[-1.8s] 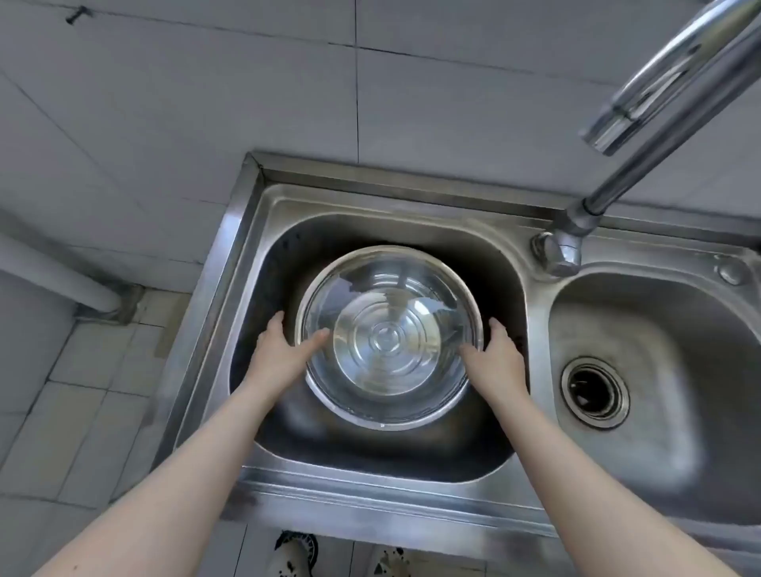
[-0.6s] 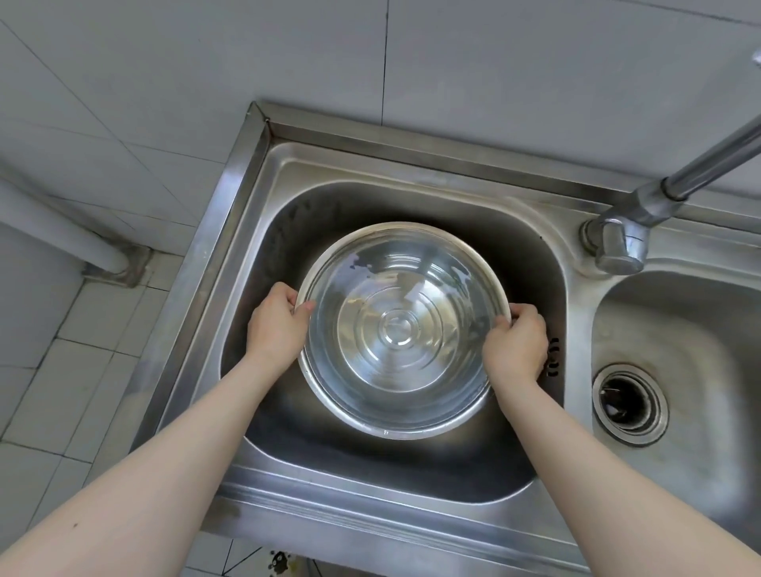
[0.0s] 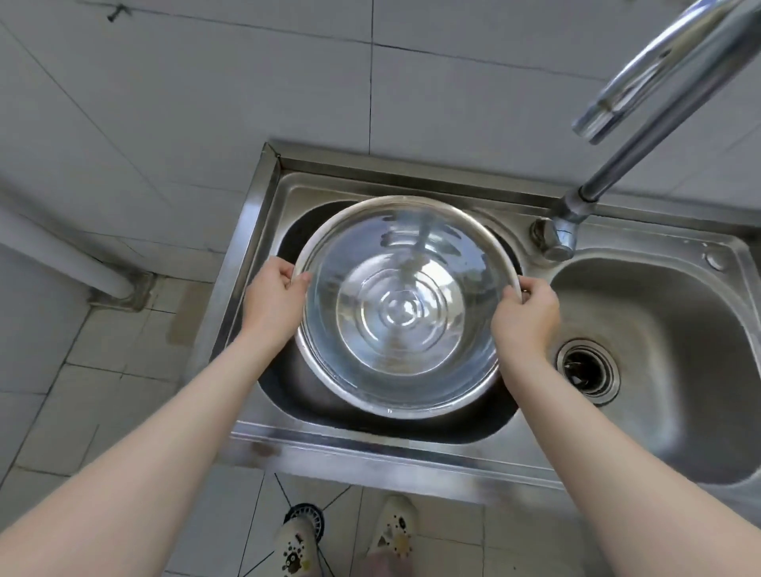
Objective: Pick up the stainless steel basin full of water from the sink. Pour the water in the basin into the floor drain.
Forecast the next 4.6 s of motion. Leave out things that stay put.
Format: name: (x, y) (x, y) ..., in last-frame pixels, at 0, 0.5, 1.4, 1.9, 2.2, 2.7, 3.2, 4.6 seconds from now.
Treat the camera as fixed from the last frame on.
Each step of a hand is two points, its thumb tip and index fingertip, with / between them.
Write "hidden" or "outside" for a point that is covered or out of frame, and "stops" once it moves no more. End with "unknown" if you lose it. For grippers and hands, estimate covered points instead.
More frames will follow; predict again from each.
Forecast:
round stainless steel basin: (407, 307) (388, 355) outside outside outside outside outside outside
left hand: (306, 267)/(298, 275) (256, 283)/(251, 299) (125, 562)/(130, 569) outside outside outside outside outside
right hand: (514, 285)/(508, 281) (541, 335)/(528, 330) outside outside outside outside outside outside

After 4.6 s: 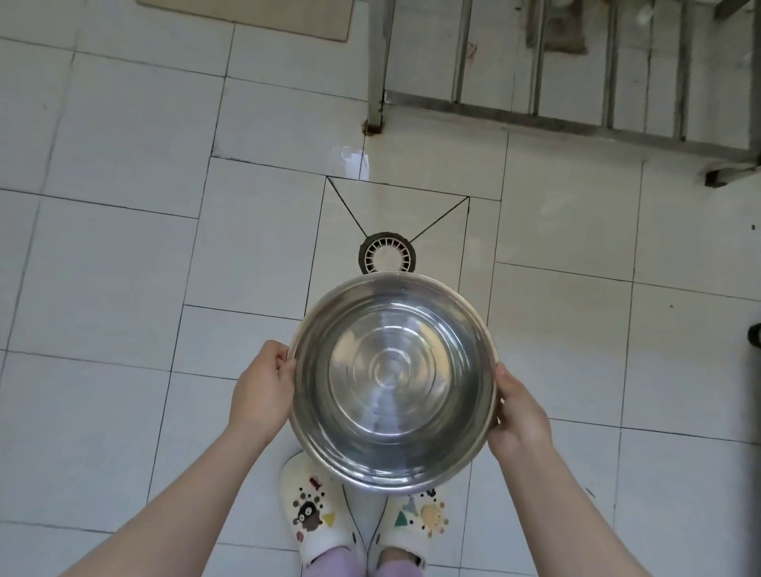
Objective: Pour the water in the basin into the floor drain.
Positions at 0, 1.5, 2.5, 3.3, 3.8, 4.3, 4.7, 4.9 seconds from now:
left hand: (289, 356)/(292, 362) (301, 346)/(307, 347) (299, 345)/(304, 345) (299, 340)/(305, 340) (303, 339)/(309, 340) (306, 341)/(312, 340) stops

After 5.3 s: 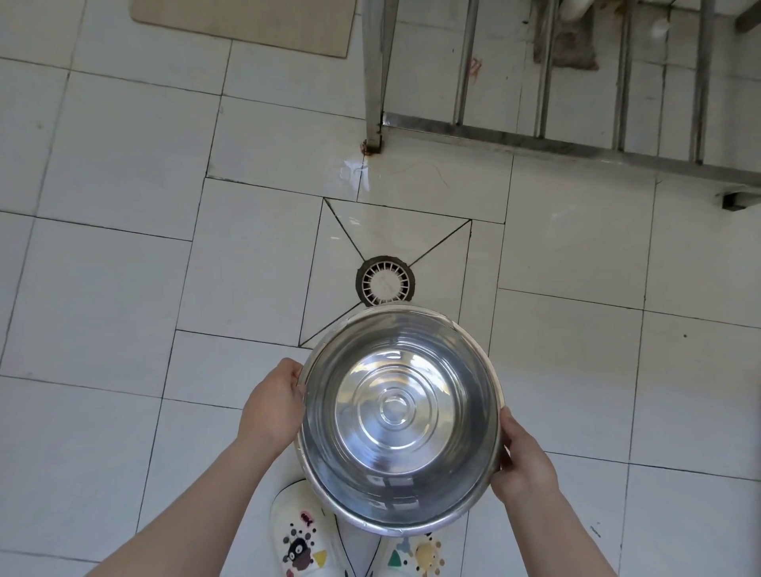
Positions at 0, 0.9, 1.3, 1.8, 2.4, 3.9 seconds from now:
round stainless steel basin: (400, 420) (396, 415) (390, 410) stops
right hand: (494, 406)/(489, 413) (489, 403)/(486, 410) (484, 397)/(480, 405) stops

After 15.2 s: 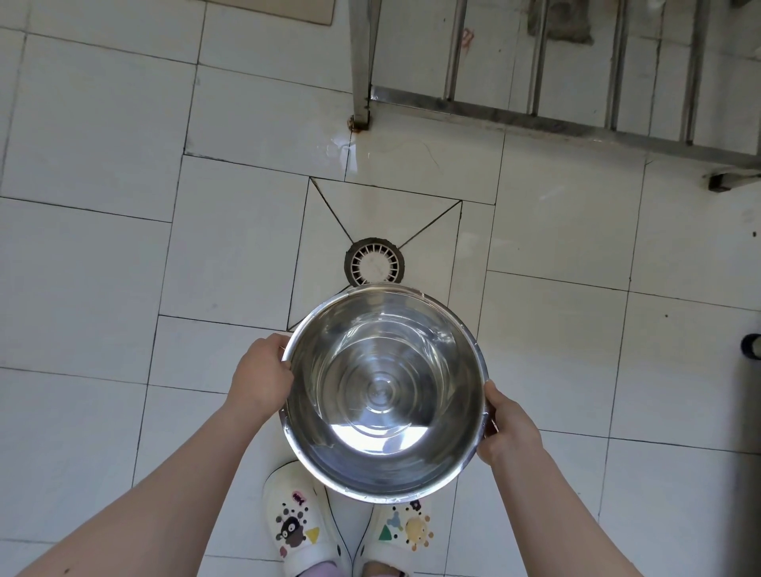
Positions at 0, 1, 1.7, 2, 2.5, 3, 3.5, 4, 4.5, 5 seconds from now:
left hand: (283, 358)/(293, 342) (289, 353)/(298, 337) (290, 345)/(294, 334) (291, 342)/(293, 334) (287, 343)/(292, 334) (283, 345)/(291, 333) (282, 340)/(289, 328) (276, 343)/(288, 329) (274, 346)/(288, 331) (270, 347)/(286, 332)
right hand: (474, 379)/(473, 389) (482, 370)/(479, 380) (476, 368)/(476, 377) (474, 366)/(474, 374) (474, 369)/(475, 379) (471, 367)/(474, 376) (471, 366)/(472, 371) stops

